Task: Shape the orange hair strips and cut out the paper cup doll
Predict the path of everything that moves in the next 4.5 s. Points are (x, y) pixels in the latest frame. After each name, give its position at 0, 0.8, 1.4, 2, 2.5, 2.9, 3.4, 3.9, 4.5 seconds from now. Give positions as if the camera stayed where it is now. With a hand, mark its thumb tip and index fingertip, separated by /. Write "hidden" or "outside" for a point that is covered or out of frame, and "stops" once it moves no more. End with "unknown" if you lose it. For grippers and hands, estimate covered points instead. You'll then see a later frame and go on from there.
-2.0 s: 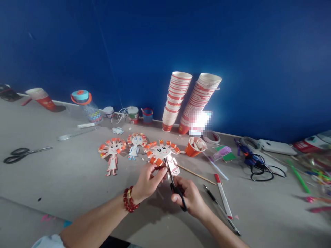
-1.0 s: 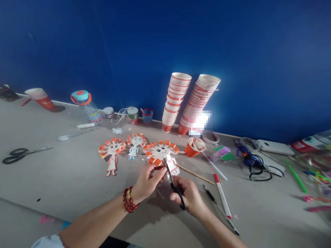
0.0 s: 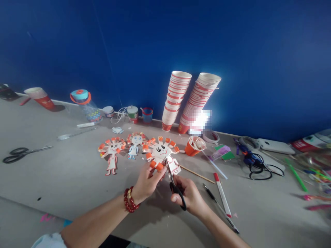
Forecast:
black-handled scissors: (173, 181) (171, 181) (171, 181) (171, 180) (172, 181) (185, 188) (181, 177) stops
paper cup doll with orange hair and red outlined dress: (164, 155) (164, 156) (165, 156) (165, 156) (164, 155) (160, 152) (170, 162) (171, 164) (172, 169)
left hand: (165, 167)/(164, 175) (165, 165)/(162, 176) (165, 165)/(163, 176) (165, 165)/(163, 175) (164, 164)/(164, 169) (159, 159)/(160, 163) (174, 173)/(173, 174) stops
right hand: (171, 198)/(177, 192) (168, 194)/(176, 191) (169, 194)/(175, 191) (168, 193)/(177, 191) (170, 196)/(176, 192) (186, 200)/(196, 198) (179, 182)/(180, 178) stops

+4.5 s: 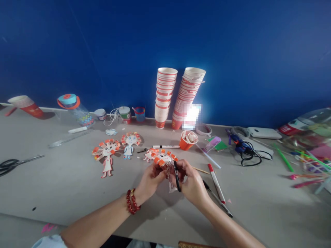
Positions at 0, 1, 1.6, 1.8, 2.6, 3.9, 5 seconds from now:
black-handled scissors: (176, 171) (173, 172) (174, 173) (175, 173) (196, 168) (196, 171) (164, 177)
paper cup doll with orange hair and red outlined dress: (166, 164) (160, 166) (167, 166) (168, 166) (167, 160) (150, 155) (147, 159)
left hand: (169, 170)/(169, 170) (172, 174)/(171, 171) (170, 172)/(172, 173) (170, 172)/(173, 175) (165, 167)/(166, 169) (158, 161)/(158, 170) (150, 171)/(159, 161)
right hand: (174, 177)/(175, 170) (179, 179)/(176, 172) (174, 179)/(175, 174) (175, 180)/(175, 175) (187, 169)/(190, 164) (184, 174)/(189, 171) (158, 192)/(168, 188)

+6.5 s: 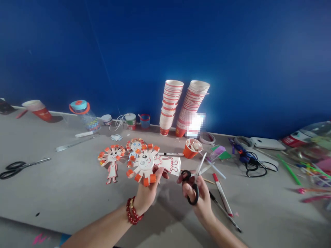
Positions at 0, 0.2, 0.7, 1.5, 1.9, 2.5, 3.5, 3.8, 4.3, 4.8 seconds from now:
black-handled scissors: (194, 182) (200, 176) (187, 178) (177, 184) (177, 184) (177, 185) (178, 183) (177, 184) (178, 185) (179, 186)
paper cup doll with orange hair and red outlined dress: (154, 163) (160, 169) (156, 164) (150, 162) (150, 161) (150, 160) (156, 158) (157, 156) (159, 158) (160, 157)
left hand: (161, 170)/(166, 178) (164, 175)/(164, 178) (165, 171)/(165, 170) (164, 169)/(162, 167) (163, 168)/(161, 167) (163, 168)/(163, 167) (166, 167)/(166, 168) (165, 169)/(166, 170) (166, 171)/(165, 175) (167, 171)/(166, 174)
right hand: (184, 184)/(183, 179) (185, 178)/(188, 174) (181, 185)/(184, 183) (175, 193)/(179, 196) (174, 193)/(183, 195) (174, 194)/(184, 196) (173, 194)/(186, 194) (173, 196)/(184, 195) (176, 194)/(185, 194) (178, 194)/(185, 195)

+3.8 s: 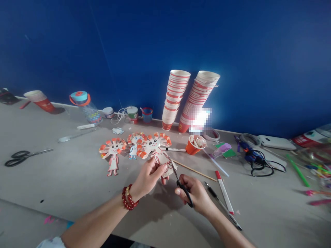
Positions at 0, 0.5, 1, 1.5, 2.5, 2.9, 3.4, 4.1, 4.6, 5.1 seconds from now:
paper cup doll with orange hair and red outlined dress: (158, 152) (161, 153) (161, 152) (165, 151) (170, 151) stops
left hand: (166, 165)/(167, 166) (167, 166)/(166, 170) (168, 167)/(167, 170) (168, 165)/(167, 168) (167, 168)/(166, 172) (168, 167)/(167, 170) (167, 167)/(167, 169) (168, 168)/(168, 171) (168, 168)/(167, 171) (171, 170)/(170, 171)

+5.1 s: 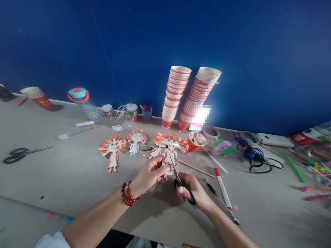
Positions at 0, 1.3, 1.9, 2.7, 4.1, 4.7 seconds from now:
paper cup doll with orange hair and red outlined dress: (171, 150) (168, 149) (169, 150) (165, 152) (161, 161) (159, 162)
left hand: (171, 167)/(170, 168) (172, 166)/(172, 167) (172, 167)/(172, 168) (168, 162)/(168, 164) (175, 169)/(178, 172) (174, 168)/(173, 175)
right hand: (178, 189)/(179, 190) (176, 186)/(179, 187) (176, 187)/(178, 187) (174, 189)/(181, 189) (186, 192)/(171, 186) (182, 190)/(171, 184)

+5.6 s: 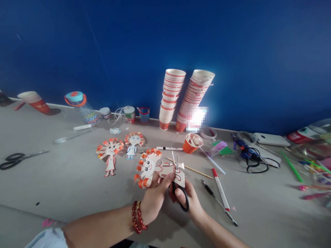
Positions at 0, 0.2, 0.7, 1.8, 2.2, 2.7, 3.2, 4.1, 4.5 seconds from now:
black-handled scissors: (176, 182) (177, 181) (176, 179) (178, 178) (178, 178) (178, 178) (189, 174) (203, 172) (214, 185)
paper cup doll with orange hair and red outlined dress: (157, 169) (158, 168) (158, 167) (157, 162) (157, 162) (157, 162) (158, 161) (170, 165) (181, 206)
left hand: (172, 174)/(173, 174) (172, 173)/(173, 174) (171, 172)/(173, 167) (168, 170)/(170, 170) (168, 169)/(170, 170) (168, 169)/(169, 169) (169, 168)/(171, 164) (186, 203)/(184, 208) (190, 197)/(193, 179)
right hand: (176, 191)/(170, 188) (177, 190)/(172, 188) (176, 188)/(175, 191) (177, 188)/(173, 187) (179, 188)/(175, 189) (177, 187)/(175, 188) (183, 183)/(182, 177) (193, 177)/(195, 172) (201, 186)/(202, 179)

